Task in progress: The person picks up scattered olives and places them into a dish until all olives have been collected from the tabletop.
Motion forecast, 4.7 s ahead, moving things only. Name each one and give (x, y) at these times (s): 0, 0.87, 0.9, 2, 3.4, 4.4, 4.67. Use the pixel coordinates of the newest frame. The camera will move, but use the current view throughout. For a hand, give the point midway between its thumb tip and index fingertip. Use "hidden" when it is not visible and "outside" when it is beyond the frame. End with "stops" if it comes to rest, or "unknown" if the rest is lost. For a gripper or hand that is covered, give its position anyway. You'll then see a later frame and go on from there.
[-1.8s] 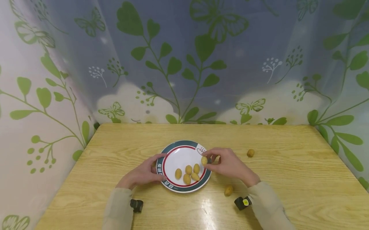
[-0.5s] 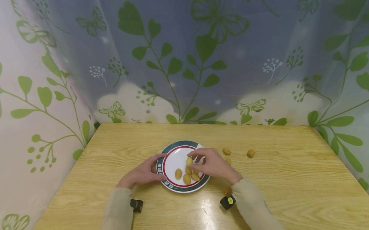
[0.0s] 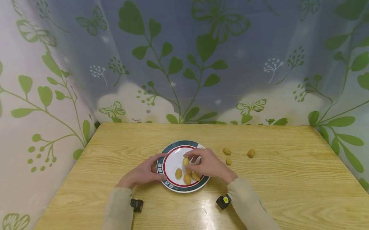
right hand: (185, 160) (183, 165) (183, 165) (189, 162) (206, 165) (222, 172) (225, 174)

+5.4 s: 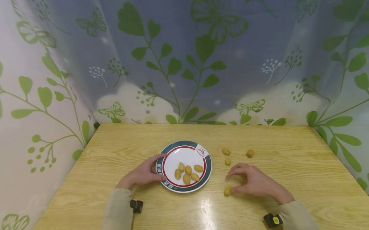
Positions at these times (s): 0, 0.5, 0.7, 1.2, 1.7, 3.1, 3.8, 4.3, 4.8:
yellow olive: (228, 190) (229, 192) (229, 191) (228, 183) (226, 177) (209, 161) (201, 158) (197, 158) (193, 157)
right hand: (226, 182) (227, 187) (228, 187) (226, 180) (225, 174) (208, 161) (200, 158) (197, 157) (193, 156)

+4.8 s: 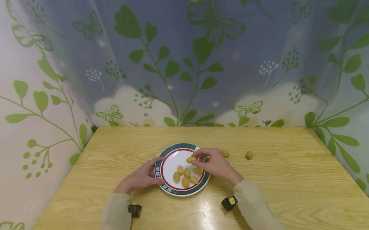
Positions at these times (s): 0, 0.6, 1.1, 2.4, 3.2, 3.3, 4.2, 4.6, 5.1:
yellow olive: (191, 159) (185, 160) (180, 160) (174, 166) stops
right hand: (192, 159) (186, 159) (181, 159) (176, 163) (181, 160) (182, 160) (191, 158) (196, 157) (204, 157)

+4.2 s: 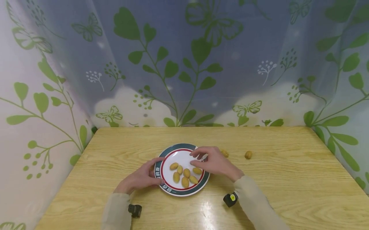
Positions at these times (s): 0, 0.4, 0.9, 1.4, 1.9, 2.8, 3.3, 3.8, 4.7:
right hand: (191, 158) (196, 157) (203, 157) (211, 157) (218, 156) (232, 155) (239, 153) (244, 153) (244, 153)

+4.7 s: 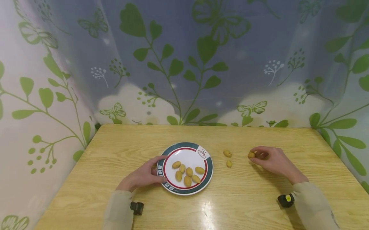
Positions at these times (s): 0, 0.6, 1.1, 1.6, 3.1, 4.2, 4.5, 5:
yellow olive: (251, 155) (250, 156) (248, 156) (244, 155) (228, 153) (215, 153) (212, 154) (205, 156)
right hand: (247, 154) (247, 155) (245, 155) (242, 154) (226, 153) (214, 153) (210, 154) (204, 156)

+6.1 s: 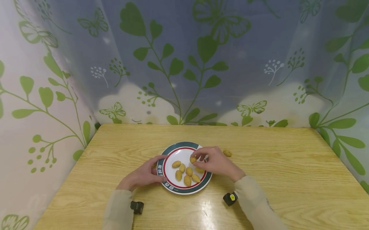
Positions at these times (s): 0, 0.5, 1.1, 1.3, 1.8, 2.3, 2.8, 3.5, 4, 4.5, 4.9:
right hand: (192, 159) (190, 160) (190, 161) (190, 161) (193, 159) (199, 156) (206, 154) (215, 153) (219, 154) (223, 156) (226, 158)

